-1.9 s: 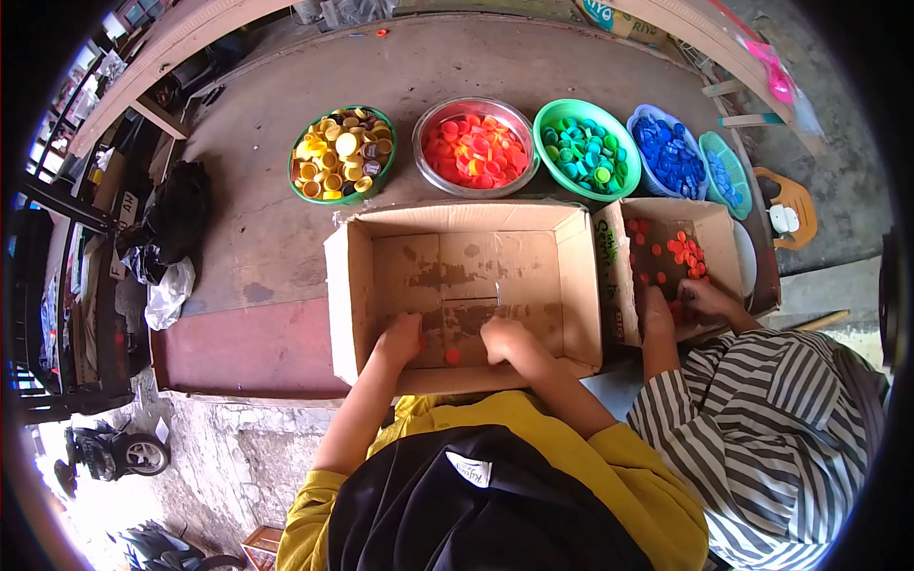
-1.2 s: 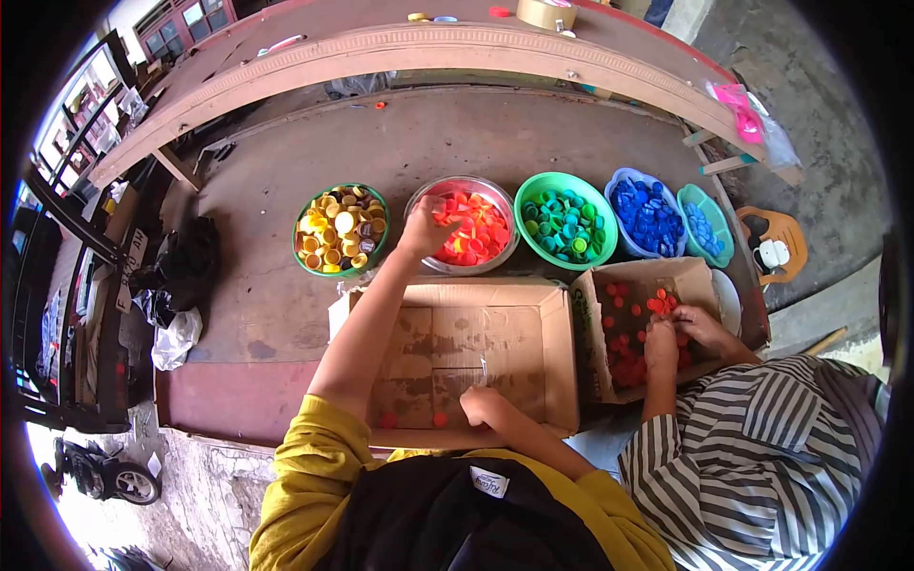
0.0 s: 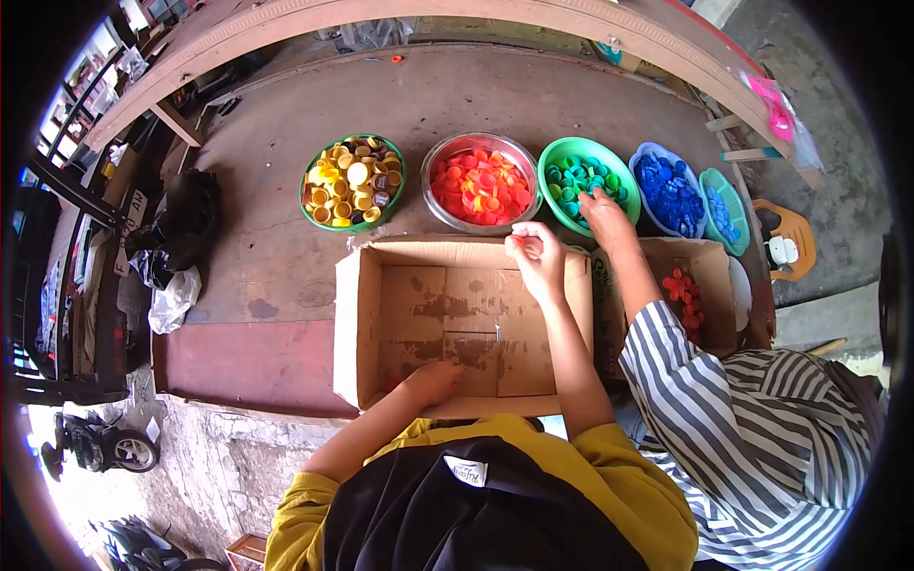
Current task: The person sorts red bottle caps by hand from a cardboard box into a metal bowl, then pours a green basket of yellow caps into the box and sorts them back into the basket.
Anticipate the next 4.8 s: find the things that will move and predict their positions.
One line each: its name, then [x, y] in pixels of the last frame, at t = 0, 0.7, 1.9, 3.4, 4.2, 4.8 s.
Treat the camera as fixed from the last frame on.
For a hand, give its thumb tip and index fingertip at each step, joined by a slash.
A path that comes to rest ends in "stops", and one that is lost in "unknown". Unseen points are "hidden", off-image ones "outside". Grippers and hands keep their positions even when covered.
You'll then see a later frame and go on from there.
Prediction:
green plastic basket: [353, 183] [353, 183] [353, 183] [349, 173] [438, 281] [375, 245]
red bottle cap: [449, 331] [449, 256] hidden hidden hidden hidden
left hand: [452, 389]/[456, 381] [451, 262]/[446, 259] [347, 333]/[344, 320] [279, 181]/[295, 170] [339, 296]/[352, 258] [281, 286]/[288, 246]
right hand: [509, 241]/[514, 230] [521, 234]/[530, 223] [576, 206]/[573, 201] [384, 179]/[389, 168] [517, 311]/[511, 284] [469, 259]/[462, 234]

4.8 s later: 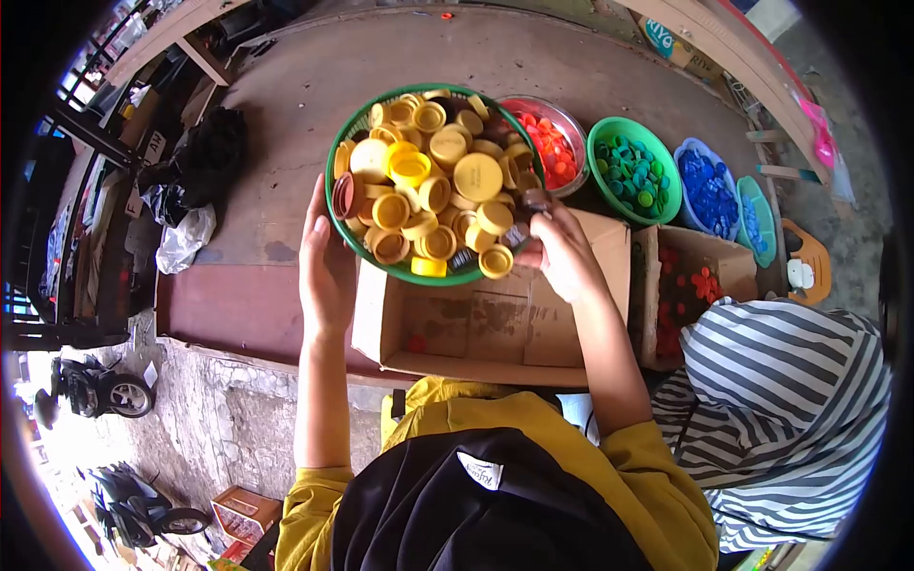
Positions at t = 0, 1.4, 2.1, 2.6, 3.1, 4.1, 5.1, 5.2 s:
green plastic basket: [434, 184] [388, 135] [388, 135] [387, 135] [392, 131] [395, 132] [398, 121] [391, 112]
red bottle cap: [417, 344] [417, 344] [456, 213] hidden hidden hidden hidden hidden
left hand: [319, 216]/[330, 176] [366, 270]/[339, 244] [396, 324]/[391, 289] [356, 208]/[353, 206] [380, 187]/[379, 186] [356, 175]/[360, 159] [356, 173]/[359, 152] [349, 167]/[349, 144]
right hand: [531, 215]/[521, 190] [426, 286]/[425, 291] [469, 221]/[473, 218] [421, 182]/[451, 165] [433, 150]/[454, 152] [445, 155]/[466, 147] [442, 138]/[460, 129] [439, 131]/[457, 119]

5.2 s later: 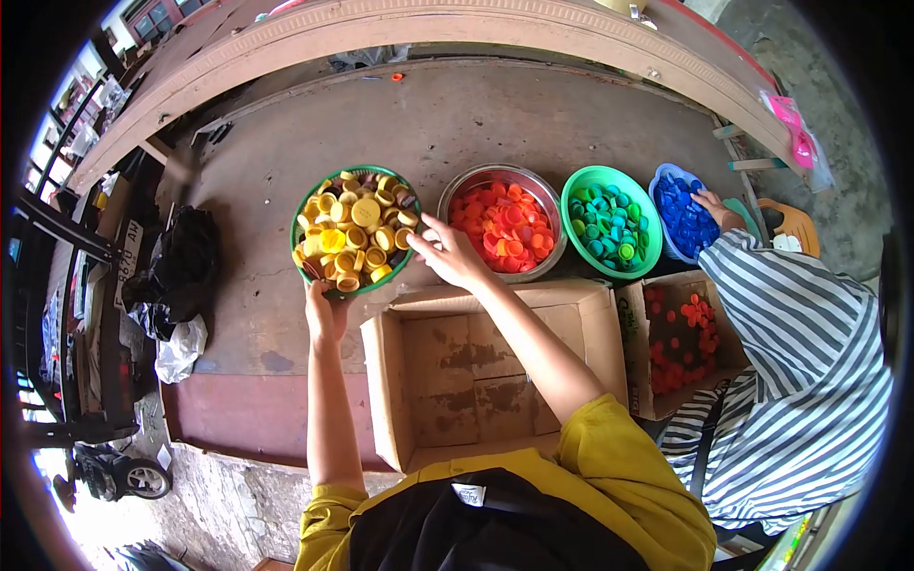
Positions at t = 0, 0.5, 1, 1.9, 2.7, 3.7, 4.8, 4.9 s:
green plastic basket: [356, 230] [314, 322] [536, 389] [548, 379] [493, 372] [468, 323] [448, 330] [458, 329]
left hand: [326, 284]/[320, 256] [285, 377]/[277, 336] [473, 408]/[452, 355] [475, 399]/[459, 357] [442, 402]/[441, 367] [446, 399]/[422, 357] [448, 412]/[398, 376] [454, 416]/[414, 380]
right hand: [408, 238]/[424, 214] [404, 294]/[416, 251] [598, 350]/[575, 332] [613, 331]/[585, 311] [571, 307]/[558, 270] [467, 286]/[453, 256] [510, 292]/[513, 265] [491, 291]/[505, 255]

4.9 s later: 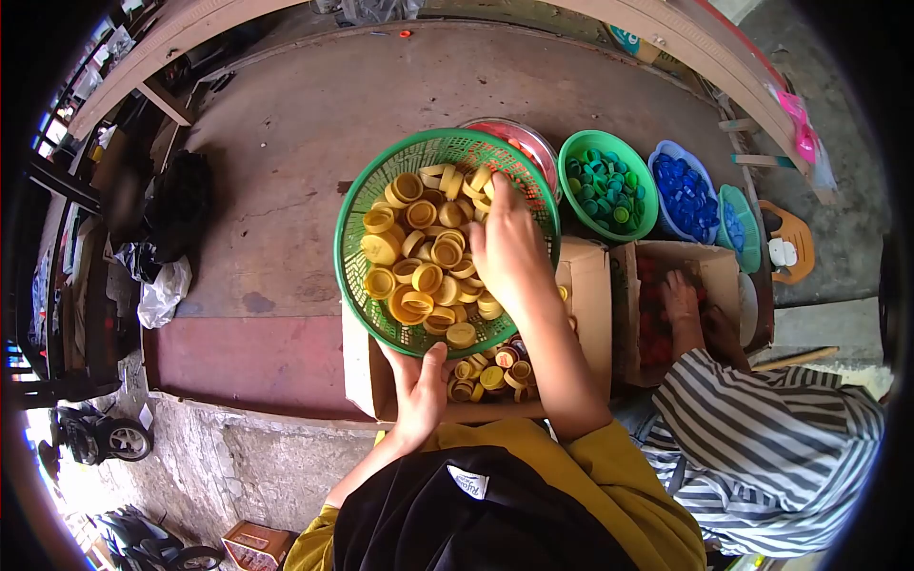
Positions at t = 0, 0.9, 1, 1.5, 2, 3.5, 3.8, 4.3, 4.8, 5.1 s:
green plastic basket: [447, 243] [414, 245] [414, 249] [415, 254] [431, 248] [385, 158] [377, 169] stops
reddish-brown bottle cap: hidden hidden hidden hidden hidden [525, 349] [528, 352] [532, 338] [524, 333] [545, 321]
yellow bottle cap: hidden hidden hidden hidden hidden hidden hidden hidden [504, 300] [382, 174]
left hand: [436, 349]/[396, 309] [412, 352]/[378, 309] [408, 353]/[376, 309] [398, 353]/[374, 310] [407, 347]/[371, 296] [363, 197]/[361, 183] [353, 208]/[331, 205] [509, 360]/[527, 341] [502, 311]/[506, 297] [391, 182]/[384, 148]
right hand: [483, 220]/[500, 185] [415, 277]/[384, 262] [413, 246]/[392, 241] [419, 235]/[385, 211] [409, 247]/[371, 240] [521, 357]/[518, 340] [520, 361]/[518, 346] [518, 347]/[517, 340] [527, 343]/[525, 337] [545, 334]/[545, 310]

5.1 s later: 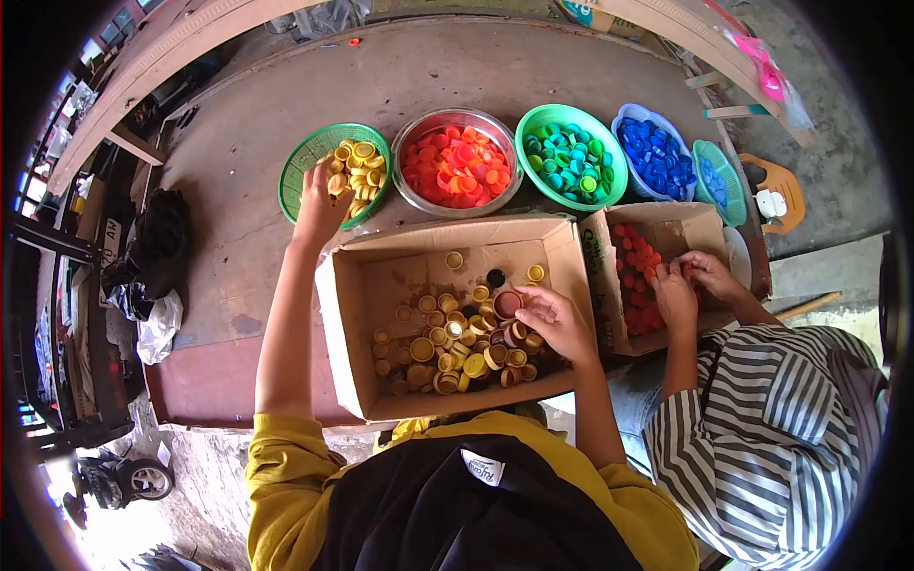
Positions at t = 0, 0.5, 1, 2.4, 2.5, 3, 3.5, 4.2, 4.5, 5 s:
reddish-brown bottle cap: [507, 303] [542, 248] [531, 252] stops
yellow bottle cap: hidden hidden hidden [439, 274] [426, 269] [298, 161] hidden hidden hidden hidden
left hand: [346, 189]/[334, 158] [482, 297]/[481, 265] [490, 296]/[492, 278] [430, 284]/[436, 240] [431, 286]/[431, 247] [302, 169]/[293, 148] [361, 261]/[354, 238] [413, 360]/[418, 344] [383, 306]/[377, 286] [331, 227]/[311, 197]
right hand: [517, 315]/[515, 292] [541, 256]/[549, 240] [529, 274]/[537, 254] [453, 273]/[454, 260] [444, 268]/[444, 254] [442, 323]/[437, 302] [438, 332]/[439, 321] [352, 205]/[350, 170] [432, 271]/[424, 259] [432, 313]/[420, 296]

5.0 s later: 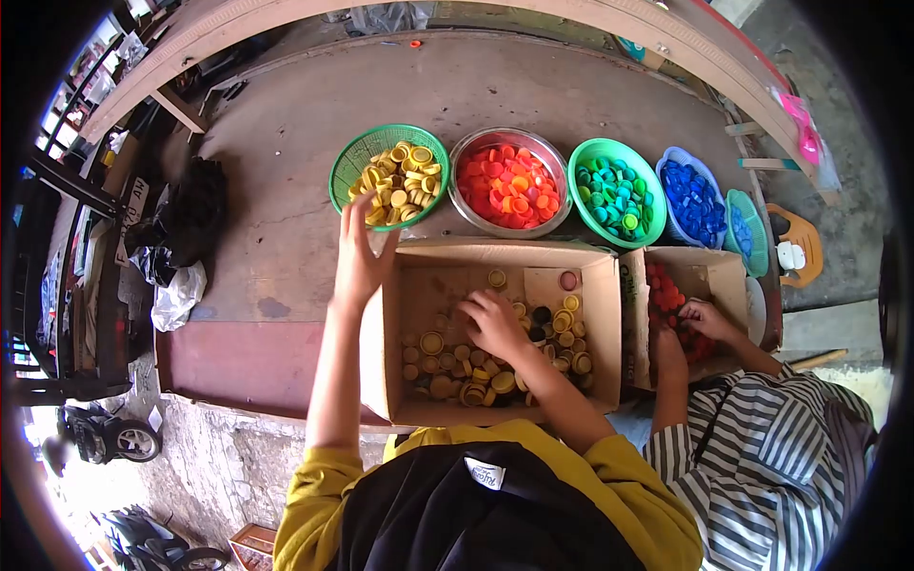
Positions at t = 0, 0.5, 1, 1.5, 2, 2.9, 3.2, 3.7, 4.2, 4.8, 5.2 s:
yellow bottle cap: hidden hidden hidden hidden hidden [488, 325] [491, 303] [461, 277] hidden hidden hidden
yellow bottle cap: hidden hidden hidden hidden hidden hidden hidden [501, 303] [489, 272] hidden hidden
left hand: [391, 228]/[377, 195] [430, 356]/[435, 336] [446, 354]/[436, 330] [431, 312]/[431, 296] [443, 351]/[446, 325] [403, 197]/[373, 153] [486, 309]/[483, 278] [463, 289]/[455, 268] [443, 320]/[443, 301] [422, 360]/[428, 339] [399, 218]/[400, 209]
right hand: [470, 326]/[461, 308] [398, 202]/[404, 161] [470, 319]/[465, 306] [452, 338]/[441, 309] [415, 216]/[415, 179] [489, 331]/[492, 316] [493, 303]/[497, 301] [501, 306]/[501, 303] [478, 283]/[485, 261] [480, 310]/[483, 295] [501, 323]/[496, 318]

